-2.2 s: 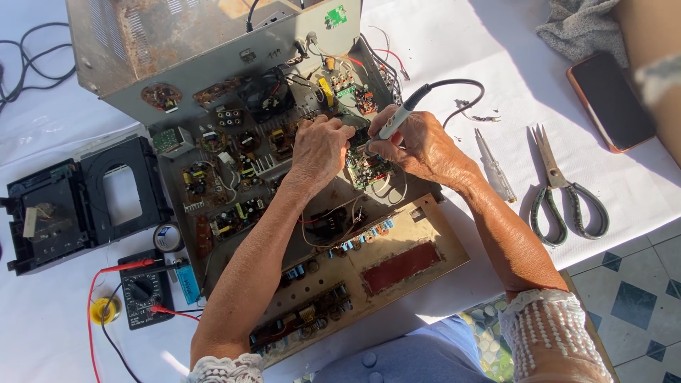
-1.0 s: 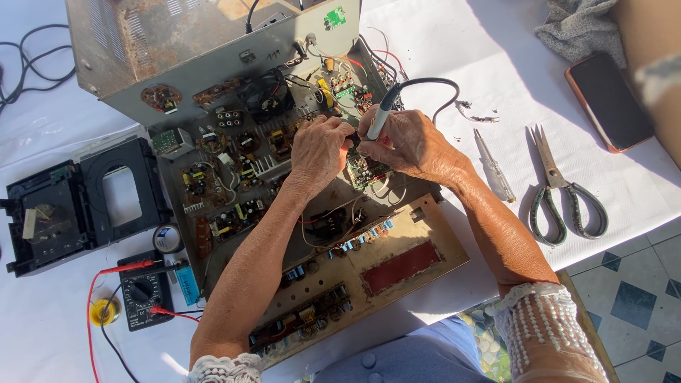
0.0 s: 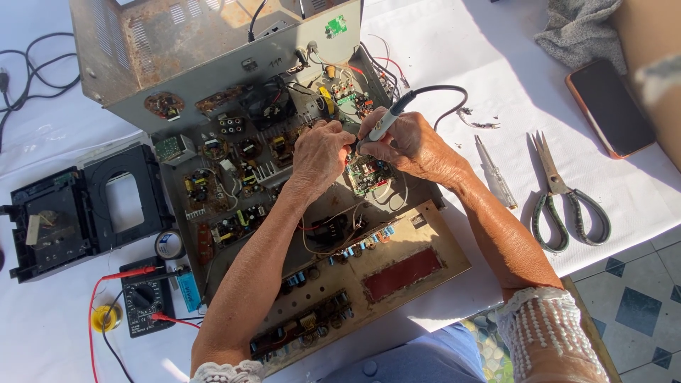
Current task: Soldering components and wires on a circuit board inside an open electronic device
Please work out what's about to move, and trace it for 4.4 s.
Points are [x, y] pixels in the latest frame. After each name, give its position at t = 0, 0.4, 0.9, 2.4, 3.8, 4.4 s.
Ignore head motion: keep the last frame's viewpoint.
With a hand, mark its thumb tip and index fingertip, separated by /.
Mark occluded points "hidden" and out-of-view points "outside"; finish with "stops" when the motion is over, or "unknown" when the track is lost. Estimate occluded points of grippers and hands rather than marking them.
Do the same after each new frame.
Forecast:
white and black soldering iron: [385, 123] [404, 117] [405, 115] [409, 108] [418, 107] [418, 124]
right hand: [355, 155]/[359, 141] [371, 139]/[378, 124] [374, 134]/[382, 123] [373, 126]/[382, 115] [382, 129]/[390, 116] [386, 143]/[395, 141]

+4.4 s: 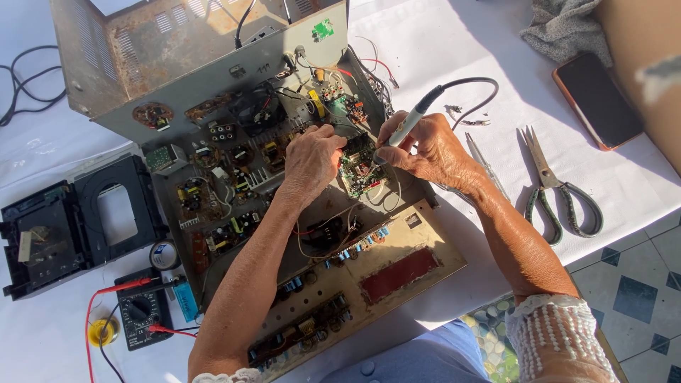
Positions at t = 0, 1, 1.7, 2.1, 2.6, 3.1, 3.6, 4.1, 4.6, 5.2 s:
white and black soldering iron: [406, 127] [414, 134] [410, 138] [408, 137] [401, 142] [413, 130] stops
right hand: [375, 146]/[385, 144] [388, 170]/[397, 154] [379, 165]/[380, 146] [380, 163]/[382, 147] [375, 163]/[376, 150] [385, 157]/[392, 139] [387, 155]/[388, 145] [379, 159]/[384, 142] stops

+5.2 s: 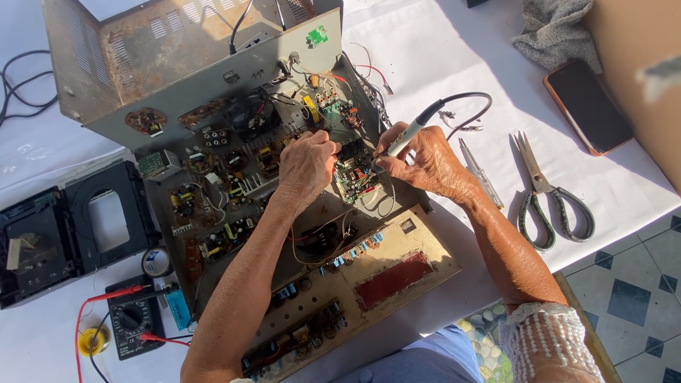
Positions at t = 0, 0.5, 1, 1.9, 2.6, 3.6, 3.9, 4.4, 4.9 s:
white and black soldering iron: [404, 137] [404, 135] [408, 134] [389, 153] [371, 140] [363, 136] [366, 134] [360, 143] [360, 144]
right hand: [373, 163]/[378, 148] [368, 161]/[378, 150] [376, 163]/[380, 149] [366, 179]/[366, 164] [351, 176]/[353, 162] [348, 169]/[344, 154] [347, 170]/[345, 151] [347, 178]/[343, 160] [348, 178]/[344, 160]

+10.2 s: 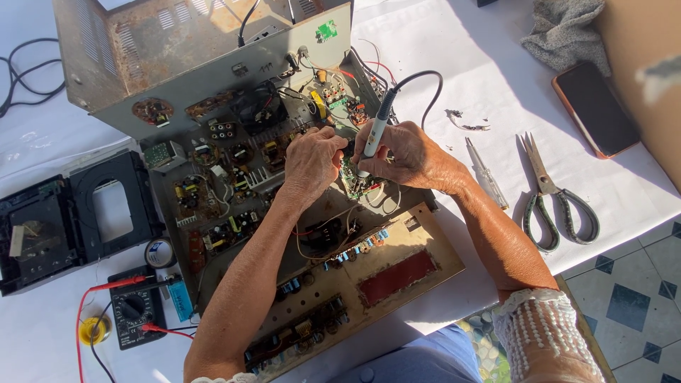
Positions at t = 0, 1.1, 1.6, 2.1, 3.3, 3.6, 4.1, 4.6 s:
white and black soldering iron: [375, 136] [367, 151] [364, 156] [362, 152] [357, 156] stops
right hand: [352, 170]/[352, 154] [351, 183]/[345, 167] [348, 185]/[346, 169] [346, 186]/[351, 171] [338, 185]/[352, 173] [345, 187]/[358, 174] [349, 186]/[354, 170] [350, 188]/[350, 169]

